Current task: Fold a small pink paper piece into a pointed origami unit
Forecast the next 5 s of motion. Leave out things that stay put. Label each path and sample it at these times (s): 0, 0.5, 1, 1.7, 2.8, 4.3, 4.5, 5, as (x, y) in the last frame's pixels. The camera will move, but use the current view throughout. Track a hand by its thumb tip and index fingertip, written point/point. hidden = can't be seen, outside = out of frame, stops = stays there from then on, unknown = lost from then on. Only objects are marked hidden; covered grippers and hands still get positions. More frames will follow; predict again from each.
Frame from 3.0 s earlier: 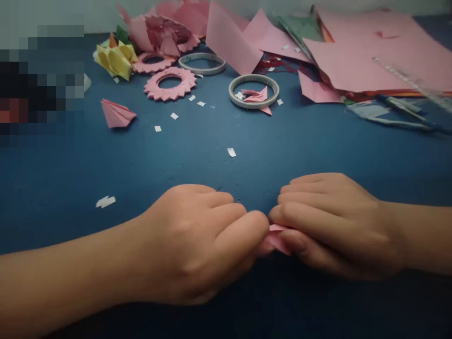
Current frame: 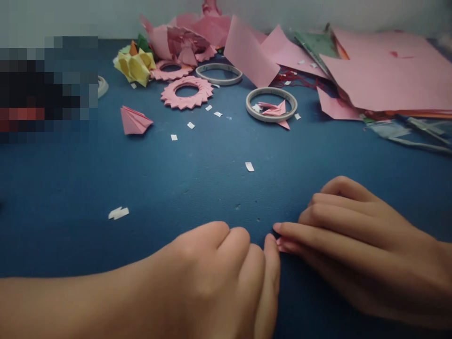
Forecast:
small folded pink paper piece: (282, 245) (282, 248) (285, 248) (292, 236) (297, 244) (301, 241) (301, 243) (293, 237)
left hand: (271, 299)/(271, 272) (272, 277)/(272, 259) (286, 303)/(276, 271) (269, 229)/(279, 262) (268, 247)/(274, 238) (274, 247)/(277, 247) (272, 251)/(273, 235) (255, 246)/(268, 249)
right hand: (291, 235)/(276, 236) (315, 266)/(278, 255) (299, 251)/(281, 256) (290, 228)/(299, 250) (302, 230)/(288, 243) (300, 236)/(287, 241) (299, 246)/(290, 248) (289, 238)/(289, 244)

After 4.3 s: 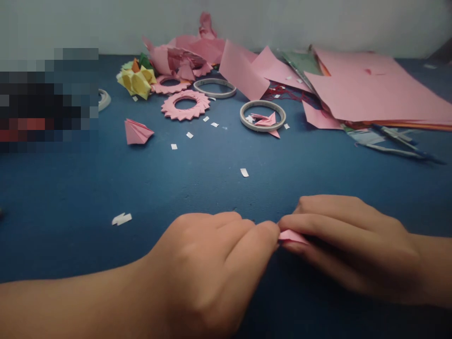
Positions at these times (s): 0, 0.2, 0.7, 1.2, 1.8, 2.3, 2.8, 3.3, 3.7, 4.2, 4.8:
small folded pink paper piece: (291, 237) (291, 238) (285, 236) (286, 243) (284, 242) hidden hidden hidden (281, 236) (287, 242) (287, 235)
left hand: (267, 243)/(271, 244) (264, 244)/(267, 234) (251, 245)/(263, 248) (269, 241)/(251, 273) (274, 242)/(252, 268) (268, 224)/(259, 265) (267, 228)/(292, 254) (269, 224)/(279, 257) (278, 226)/(278, 254) (280, 237)/(265, 255) (265, 237)/(263, 256)
right hand: (289, 232)/(280, 239) (288, 241)/(283, 245) (281, 236)/(282, 242) (288, 244)/(283, 250) (288, 240)/(278, 239) (303, 221)/(270, 233) unknown

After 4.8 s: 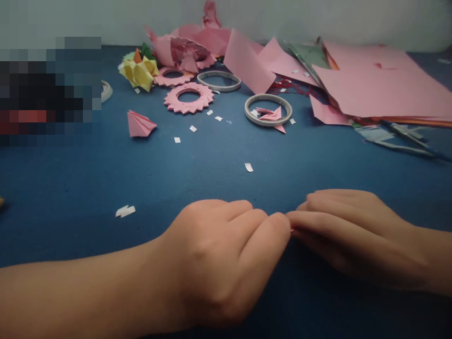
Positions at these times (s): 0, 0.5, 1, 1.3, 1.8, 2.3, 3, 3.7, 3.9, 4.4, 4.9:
left hand: (270, 232)/(266, 251) (266, 236)/(265, 259) (263, 229)/(259, 250) (263, 231)/(258, 252) (267, 237)/(259, 251) (270, 243)/(256, 254) (269, 236)/(260, 261) (276, 247)/(267, 262) (270, 240)/(264, 266) (265, 240)/(262, 266) (267, 243)/(265, 262)
right hand: (297, 224)/(283, 228) (295, 225)/(282, 229) (290, 228)/(281, 231) (288, 223)/(281, 229) (294, 225)/(286, 235) (290, 225)/(287, 235) (297, 223)/(295, 243) (291, 242)/(288, 245) (290, 240)/(283, 242) (293, 238)/(285, 241) (286, 236)/(287, 244)

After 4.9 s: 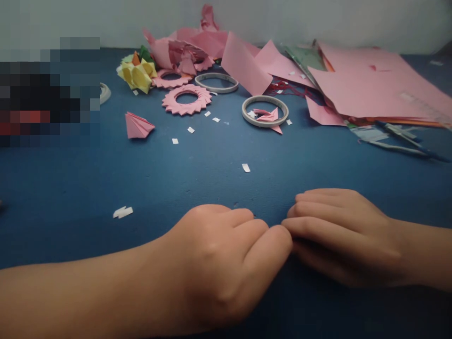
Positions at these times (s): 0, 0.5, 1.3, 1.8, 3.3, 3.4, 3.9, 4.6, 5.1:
small folded pink paper piece: hidden hidden hidden (290, 239) (290, 240) (290, 240) (284, 239) (285, 233) (287, 228)
left hand: (264, 243)/(262, 261) (272, 242)/(268, 252) (271, 236)/(257, 252) (267, 232)/(258, 252) (259, 233)/(269, 258) (260, 235)/(271, 258) (268, 261)/(271, 258) (275, 240)/(264, 261) (271, 240)/(261, 253)
right hand: (283, 236)/(284, 243) (280, 234)/(282, 243) (284, 235)/(282, 242) (288, 238)/(281, 240) (290, 233)/(278, 243) (292, 232)/(278, 244) (291, 228)/(274, 239) (292, 226)/(277, 237) (288, 224)/(271, 229)

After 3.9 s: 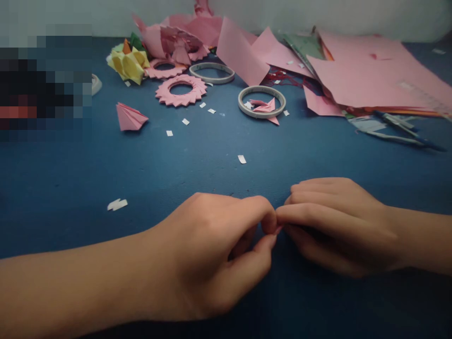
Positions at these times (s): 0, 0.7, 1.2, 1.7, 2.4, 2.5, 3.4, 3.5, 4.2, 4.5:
small folded pink paper piece: (278, 229) (280, 222) (281, 218) hidden hidden hidden (274, 216) (275, 215) (282, 237) (277, 232)
left hand: (263, 250)/(266, 247) (269, 229)/(259, 250) (265, 229)/(256, 242) (265, 229)/(258, 239) (260, 223)/(249, 242) (259, 222)/(250, 242) (267, 209)/(270, 228) (271, 208)/(271, 225) (252, 228)/(256, 257) (244, 231)/(243, 266)
right hand: (286, 217)/(268, 228) (287, 216)/(271, 227) (283, 213)/(265, 218) (282, 213)/(269, 220) (284, 216)/(273, 224) (282, 215)/(272, 221) (289, 212)/(277, 221) (290, 211)/(274, 219) (283, 221)/(284, 245) (284, 219)/(300, 249)

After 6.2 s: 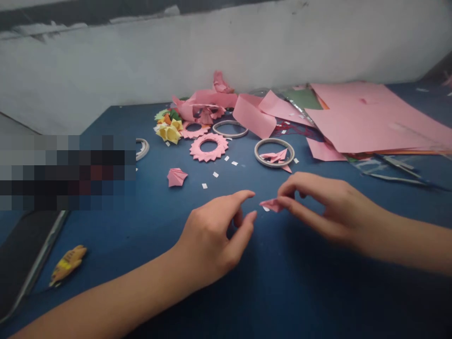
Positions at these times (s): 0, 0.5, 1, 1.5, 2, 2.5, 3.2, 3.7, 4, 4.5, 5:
small folded pink paper piece: (271, 204) (270, 225) (269, 232) (275, 245) (279, 246) (274, 247) (272, 245) (275, 244) (276, 245) (274, 246) (278, 248)
left hand: (246, 210)/(257, 201) (258, 222)/(266, 247) (264, 229)/(268, 251) (266, 238)/(267, 263) (266, 247)/(266, 268) (261, 262)/(267, 254) (260, 236)/(266, 244) (264, 245)/(270, 255) (260, 244)/(264, 253) (267, 244)/(275, 254) (263, 250)/(272, 265)
right hand: (277, 195)/(279, 205) (265, 234)/(267, 244) (269, 233)/(269, 248) (277, 252)/(268, 245) (275, 240)/(272, 251) (277, 243)/(273, 254) (288, 247)/(272, 245) (286, 256)/(270, 249) (290, 241)/(273, 251) (279, 240)/(270, 251) (280, 238)/(268, 249)

